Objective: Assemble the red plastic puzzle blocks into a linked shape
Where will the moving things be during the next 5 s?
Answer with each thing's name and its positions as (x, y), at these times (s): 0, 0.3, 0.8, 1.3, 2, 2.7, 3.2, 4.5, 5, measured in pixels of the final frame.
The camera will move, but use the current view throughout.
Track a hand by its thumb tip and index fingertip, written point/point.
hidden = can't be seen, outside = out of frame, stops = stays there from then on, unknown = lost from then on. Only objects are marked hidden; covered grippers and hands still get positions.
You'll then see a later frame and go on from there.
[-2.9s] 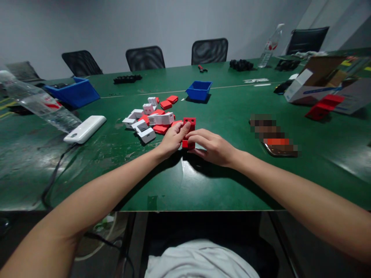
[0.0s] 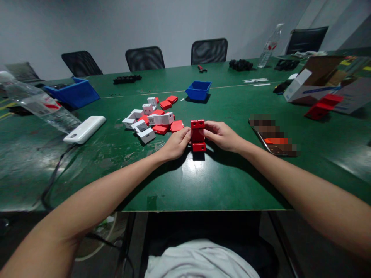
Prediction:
left hand: (195, 131)/(193, 140) (196, 132)/(193, 140) (195, 131)/(193, 139) (195, 131)/(193, 139) (194, 131)/(194, 139) (194, 131)/(195, 138) (194, 132)/(193, 140) (204, 149)/(198, 133) (197, 145)/(197, 132)
right hand: (200, 133)/(192, 131) (199, 132)/(192, 130) (199, 132)/(193, 131) (198, 131)/(193, 131) (199, 132)/(193, 131) (200, 133)/(193, 130) (201, 132)/(193, 131) (198, 134)/(198, 125) (200, 135)/(198, 119)

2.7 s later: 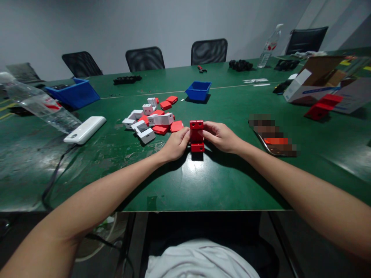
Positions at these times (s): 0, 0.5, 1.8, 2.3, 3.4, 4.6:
red U-shaped plastic block: (197, 137) (198, 136) (197, 133) (197, 132) (192, 135) (189, 130)
left hand: (194, 131)/(195, 138) (194, 132)/(192, 140) (204, 150)/(198, 134) (196, 145)/(197, 132) (186, 120)/(186, 129) (192, 125)/(183, 122)
right hand: (200, 133)/(193, 130) (200, 132)/(193, 131) (197, 135)/(197, 126) (200, 135)/(197, 120) (194, 152)/(199, 139) (195, 147)/(195, 136)

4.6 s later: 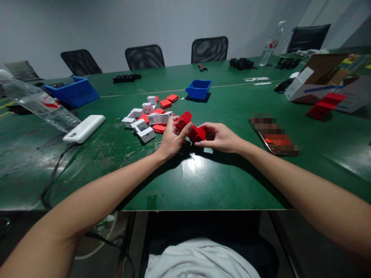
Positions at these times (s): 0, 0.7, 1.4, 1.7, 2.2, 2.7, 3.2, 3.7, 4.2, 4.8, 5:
red U-shaped plastic block: (190, 129) (199, 141) (208, 124) (201, 131) (204, 131) stops
left hand: (193, 123)/(184, 121) (207, 155)/(206, 130) (203, 139)/(197, 122) (206, 146)/(200, 130) (204, 150)/(207, 137) (200, 142)/(199, 134) (200, 142)/(201, 136) (201, 145)/(198, 135) (208, 150)/(198, 137) (197, 140)/(195, 125) (203, 142)/(197, 125)
right hand: (196, 147)/(196, 135) (200, 146)/(193, 133) (197, 139)/(195, 132) (200, 136)/(199, 122) (202, 133)/(202, 117) (209, 127)/(207, 115) (208, 130)/(204, 117) (202, 134)/(199, 117) (201, 129)/(203, 115) (205, 130)/(205, 118) (207, 132)/(205, 122)

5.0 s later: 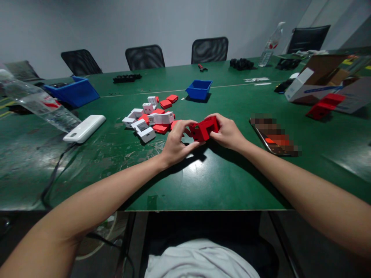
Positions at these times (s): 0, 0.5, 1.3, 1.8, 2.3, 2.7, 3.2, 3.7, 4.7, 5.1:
red U-shaped plastic block: (204, 129) (203, 131) (203, 126) (202, 124) (196, 128) (197, 129) (190, 132) (190, 138) (191, 129) (195, 128)
left hand: (203, 142)/(197, 125) (205, 143)/(199, 123) (200, 138)/(194, 115) (194, 142)/(190, 120) (195, 142)/(194, 129) (199, 145)/(196, 129) (199, 144)/(196, 134) (199, 147)/(194, 135) (205, 142)/(198, 129) (202, 136)/(194, 127)
right hand: (208, 132)/(205, 122) (201, 140)/(207, 137) (205, 133)/(206, 121) (209, 129)/(207, 113) (200, 137)/(198, 116) (196, 139)/(198, 116) (198, 142)/(194, 121) (195, 146)/(186, 129) (195, 139)/(196, 123) (197, 137)/(203, 119)

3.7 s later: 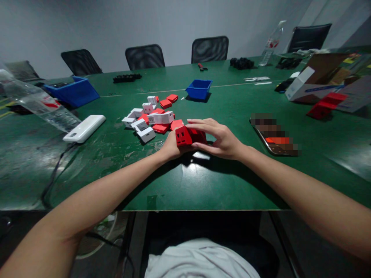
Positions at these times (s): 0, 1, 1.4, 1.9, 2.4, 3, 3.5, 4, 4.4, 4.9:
red U-shaped plastic block: (190, 137) (190, 129) (195, 128) (193, 128) (203, 140) (199, 135) (196, 134) (200, 134) stops
left hand: (198, 147)/(194, 135) (204, 142)/(197, 129) (201, 136)/(194, 127) (201, 135)/(186, 121) (206, 154)/(206, 128) (207, 150)/(200, 126) (199, 138)/(194, 123) (199, 134)/(196, 118) (197, 130)/(197, 131) (196, 128)/(195, 136)
right hand: (195, 146)/(185, 129) (194, 139)/(196, 123) (197, 137)/(202, 119) (193, 141)/(197, 124) (200, 138)/(198, 133) (203, 136)/(197, 133) (200, 136)/(195, 134) (197, 133)/(195, 137) (198, 129)/(197, 137) (199, 128)/(195, 136)

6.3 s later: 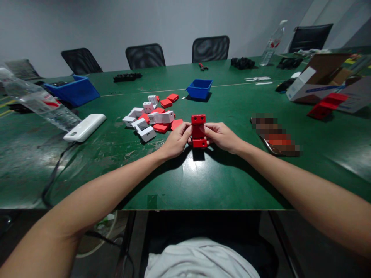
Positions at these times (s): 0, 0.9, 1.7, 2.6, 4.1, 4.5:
left hand: (195, 127)/(197, 130) (195, 127)/(197, 129) (196, 128)/(197, 130) (195, 127)/(197, 129) (206, 150)/(197, 112) (206, 138)/(198, 123)

